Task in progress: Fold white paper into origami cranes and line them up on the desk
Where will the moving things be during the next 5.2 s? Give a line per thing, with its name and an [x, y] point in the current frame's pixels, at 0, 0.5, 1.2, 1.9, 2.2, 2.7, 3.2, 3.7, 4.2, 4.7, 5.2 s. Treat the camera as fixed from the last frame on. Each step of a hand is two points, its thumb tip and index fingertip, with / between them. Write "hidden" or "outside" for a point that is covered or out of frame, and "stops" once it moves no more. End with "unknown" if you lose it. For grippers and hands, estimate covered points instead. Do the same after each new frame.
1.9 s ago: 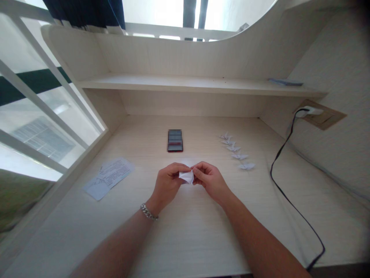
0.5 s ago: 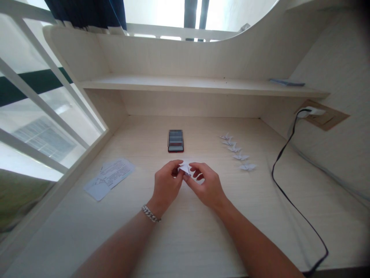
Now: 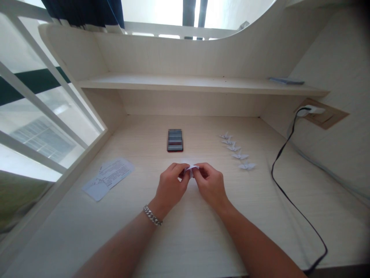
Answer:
partly folded white origami paper: [191, 168] [186, 171] [186, 174] [187, 172] [187, 174] [187, 177] [188, 180] [187, 174] stops
left hand: [189, 173]/[191, 168] [187, 170]/[188, 167] [189, 174]/[192, 170] [193, 176]/[194, 169] [190, 172]/[192, 173] [191, 176]/[191, 180] [190, 182]/[191, 187] [189, 173]/[190, 168] [191, 175]/[191, 164] [192, 177]/[190, 165] [189, 176]/[190, 172]
right hand: [196, 169]/[192, 169] [192, 169]/[188, 167] [190, 175]/[188, 170] [193, 171]/[189, 169] stops

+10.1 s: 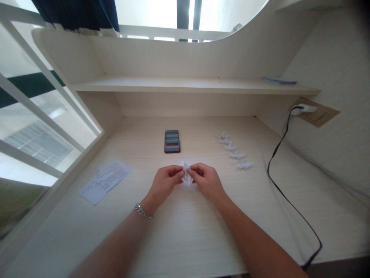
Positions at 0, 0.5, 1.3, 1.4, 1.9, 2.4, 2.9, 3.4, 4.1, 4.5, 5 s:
partly folded white origami paper: [187, 174] [187, 175] [187, 187] [187, 186] [187, 187] [187, 189] [187, 188] [187, 188] [188, 184] [186, 173] [186, 172]
left hand: [186, 173]/[188, 170] [186, 173]/[185, 173] [190, 181]/[189, 185] [190, 182]/[188, 185] [190, 184]/[188, 188] [190, 183]/[188, 187] [190, 184]/[188, 188] [190, 184]/[188, 187] [190, 179]/[192, 178] [187, 173]/[186, 168] [190, 177]/[187, 169]
right hand: [189, 171]/[187, 172] [189, 171]/[186, 173] [190, 176]/[190, 169] [191, 175]/[190, 169] [194, 169]/[194, 166] [189, 177]/[190, 169] [195, 167]/[193, 165] [194, 168]/[193, 166] [191, 172]/[191, 164] [188, 174]/[188, 171] [188, 172]/[188, 171]

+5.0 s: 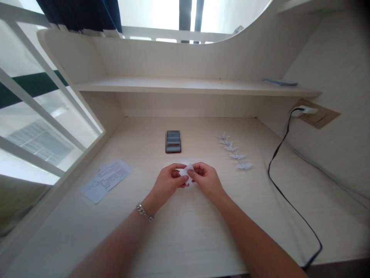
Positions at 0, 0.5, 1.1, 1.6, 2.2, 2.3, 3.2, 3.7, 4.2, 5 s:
partly folded white origami paper: [187, 172] [187, 173] [189, 172] [188, 180] [187, 174] [187, 173] [190, 173] stops
left hand: [191, 177]/[188, 169] [192, 186]/[190, 168] [188, 175]/[187, 172] [185, 174]/[186, 172] [190, 177]/[187, 170] [191, 178]/[189, 174] [190, 177]/[187, 185] [188, 175]/[186, 182] [188, 176]/[187, 184] [188, 176]/[188, 181]

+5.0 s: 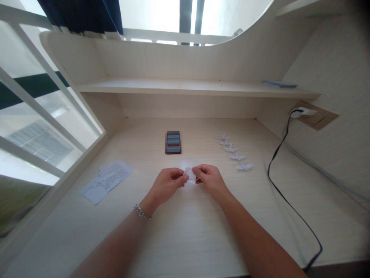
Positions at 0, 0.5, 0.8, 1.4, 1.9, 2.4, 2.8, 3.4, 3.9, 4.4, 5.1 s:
partly folded white origami paper: [190, 174] [190, 175] [193, 170] [187, 169] [187, 169] [187, 171] [188, 168] [186, 174] [183, 178] [183, 178] [184, 174]
left hand: [188, 176]/[188, 181] [185, 176]/[186, 181] [183, 172]/[185, 172] [185, 170]/[185, 168] [185, 171]/[184, 167] [182, 169]/[184, 167] [183, 170]/[184, 165] [185, 174]/[186, 171] [187, 176]/[187, 171] [184, 177]/[186, 172] [185, 169]/[188, 172]
right hand: [193, 168]/[192, 173] [192, 170]/[192, 173] [198, 165]/[197, 167] [191, 171]/[189, 168] [192, 171]/[189, 167] [192, 174]/[188, 170] [196, 167]/[192, 163] [192, 170]/[189, 167] [191, 173]/[187, 171] stops

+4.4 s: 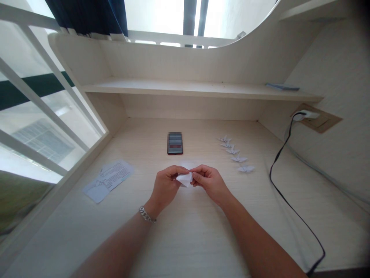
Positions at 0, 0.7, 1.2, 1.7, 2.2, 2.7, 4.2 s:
left hand: [186, 178]/[189, 173] [187, 170]/[190, 173] [186, 172]/[186, 171] [187, 173]/[187, 169] [190, 176]/[191, 173] [191, 180]/[193, 167] [191, 178]/[192, 172]

